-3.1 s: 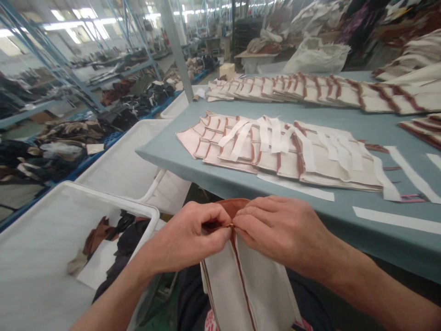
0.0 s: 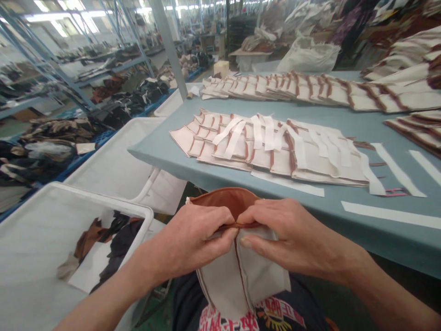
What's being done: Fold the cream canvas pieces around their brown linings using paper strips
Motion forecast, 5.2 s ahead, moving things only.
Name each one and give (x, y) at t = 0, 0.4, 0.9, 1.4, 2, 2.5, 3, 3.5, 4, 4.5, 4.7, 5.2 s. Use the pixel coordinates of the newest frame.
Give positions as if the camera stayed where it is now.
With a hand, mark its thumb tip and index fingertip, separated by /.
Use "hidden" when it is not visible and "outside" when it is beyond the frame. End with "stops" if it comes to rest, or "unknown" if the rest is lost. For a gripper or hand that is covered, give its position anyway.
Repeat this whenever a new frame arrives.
cream canvas piece with brown lining: (238, 257) (238, 263) (243, 271) (219, 260) (218, 263) (218, 262) (209, 266) (204, 269) (223, 266) (239, 268) (234, 261) (228, 261)
left hand: (228, 230)/(228, 239) (237, 229)/(237, 239) (239, 243)/(220, 244) (223, 223)/(219, 244) (220, 233)/(215, 236) (215, 232)/(215, 242) (206, 234)/(210, 241) (202, 232)/(202, 242) (208, 222)/(208, 240) (218, 225)/(225, 231) (220, 224)/(227, 225) (213, 224)/(220, 223)
right hand: (243, 230)/(242, 235) (245, 221)/(247, 238) (234, 235)/(265, 248) (248, 209)/(251, 222) (240, 206)/(242, 219) (243, 207)/(244, 217) (222, 225)/(220, 232) (225, 225)/(222, 234) (231, 224)/(229, 229) (243, 226)/(245, 233) (236, 224)/(244, 230) (233, 222)/(235, 232)

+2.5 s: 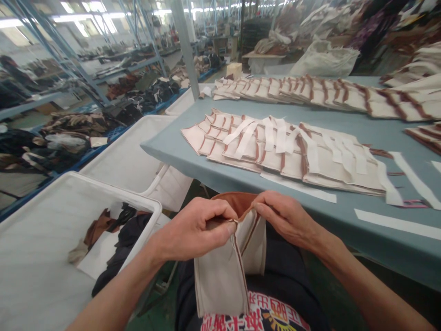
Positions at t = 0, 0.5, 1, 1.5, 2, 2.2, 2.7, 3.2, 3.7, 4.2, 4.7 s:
cream canvas piece with brown lining: (229, 256) (224, 257) (218, 260) (239, 257) (253, 261) (248, 254) (241, 255) (244, 259) (234, 266) (240, 264) (236, 259)
left hand: (229, 226)/(229, 236) (220, 227)/(225, 234) (216, 225)/(215, 235) (225, 214)/(226, 231) (232, 219)/(239, 226) (234, 219)/(240, 220) (228, 218)/(234, 218) (226, 229)/(248, 218) (235, 216)/(234, 233) (235, 221)/(232, 239) (238, 216)/(224, 224)
right hand: (255, 205)/(254, 215) (237, 220)/(234, 226) (239, 220)/(235, 229) (247, 219)/(245, 223) (257, 222)/(259, 229) (251, 219)/(258, 225) (246, 218)/(248, 227) (244, 217)/(254, 231) (254, 221)/(249, 234) (251, 222)/(251, 233) (253, 214)/(260, 228)

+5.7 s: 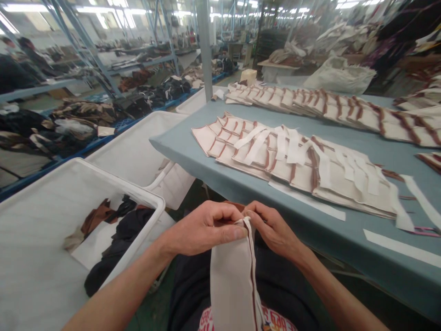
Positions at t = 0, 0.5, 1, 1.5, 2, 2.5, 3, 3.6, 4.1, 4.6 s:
cream canvas piece with brown lining: (233, 271) (238, 270) (257, 271) (258, 273) (250, 274) (265, 272) (251, 265) (269, 265) (245, 272) (256, 271)
left hand: (247, 231)/(237, 239) (237, 224)/(233, 234) (249, 227)/(250, 244) (254, 229)/(256, 246) (239, 231)/(240, 241) (242, 230)/(239, 244) (237, 222)/(234, 235) (241, 233)/(260, 234) (252, 228)/(227, 240) (257, 225)/(233, 231)
right hand: (245, 211)/(246, 224) (250, 211)/(249, 222) (260, 227)/(261, 228) (259, 229)/(276, 243) (250, 234)/(256, 242) (255, 231)/(273, 245) (253, 217)/(268, 236) (273, 224)/(278, 240) (257, 233)/(261, 246) (266, 227)/(271, 244)

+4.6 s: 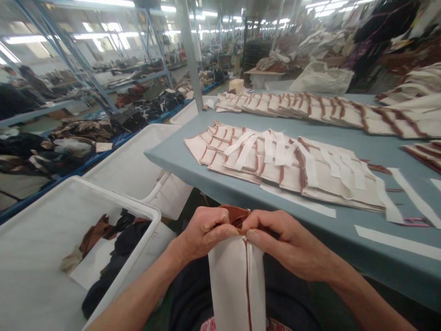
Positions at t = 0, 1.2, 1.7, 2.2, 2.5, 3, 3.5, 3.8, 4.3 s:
cream canvas piece with brown lining: (236, 276) (228, 238) hidden hidden hidden (230, 213) (245, 240) (238, 251) (249, 275)
white paper strip: (237, 143) (237, 143) (237, 143) (231, 148) (247, 119) (248, 113) (254, 203) (247, 213) (247, 225)
left hand: (236, 231)/(219, 237) (216, 208)/(214, 221) unknown
right hand: (245, 232)/(252, 248) (218, 197)/(229, 215) (224, 174)/(226, 177) (233, 145)/(230, 149) (243, 112)/(244, 118) (240, 102)/(238, 113) (272, 198)/(270, 201) (261, 215)/(258, 219) (265, 221)/(255, 217)

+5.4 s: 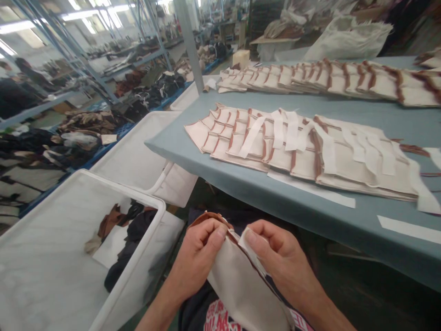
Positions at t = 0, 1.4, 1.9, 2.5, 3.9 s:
cream canvas piece with brown lining: (238, 276) (233, 262) (234, 261) (240, 270) (229, 271)
white paper strip: (251, 250) (248, 245) (249, 245) (243, 263) (247, 286)
left hand: (226, 226)/(227, 247) (234, 238)/(242, 242) (236, 240)/(241, 243) (228, 247)/(239, 255) (228, 231)/(235, 238)
right hand: (244, 229)/(245, 247) (241, 231)/(242, 240) (241, 231)/(243, 237) (232, 244)/(241, 251) (246, 232)/(247, 245)

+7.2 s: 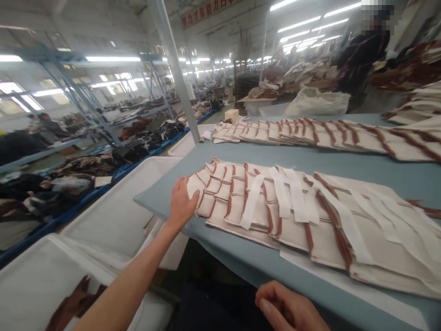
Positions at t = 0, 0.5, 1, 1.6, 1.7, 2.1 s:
cream canvas piece with brown lining: (199, 182) (197, 180) (147, 169) outside outside outside
left hand: (196, 189)/(189, 180) (189, 174)/(187, 174) (115, 165)/(122, 169) outside/(217, 321) outside outside

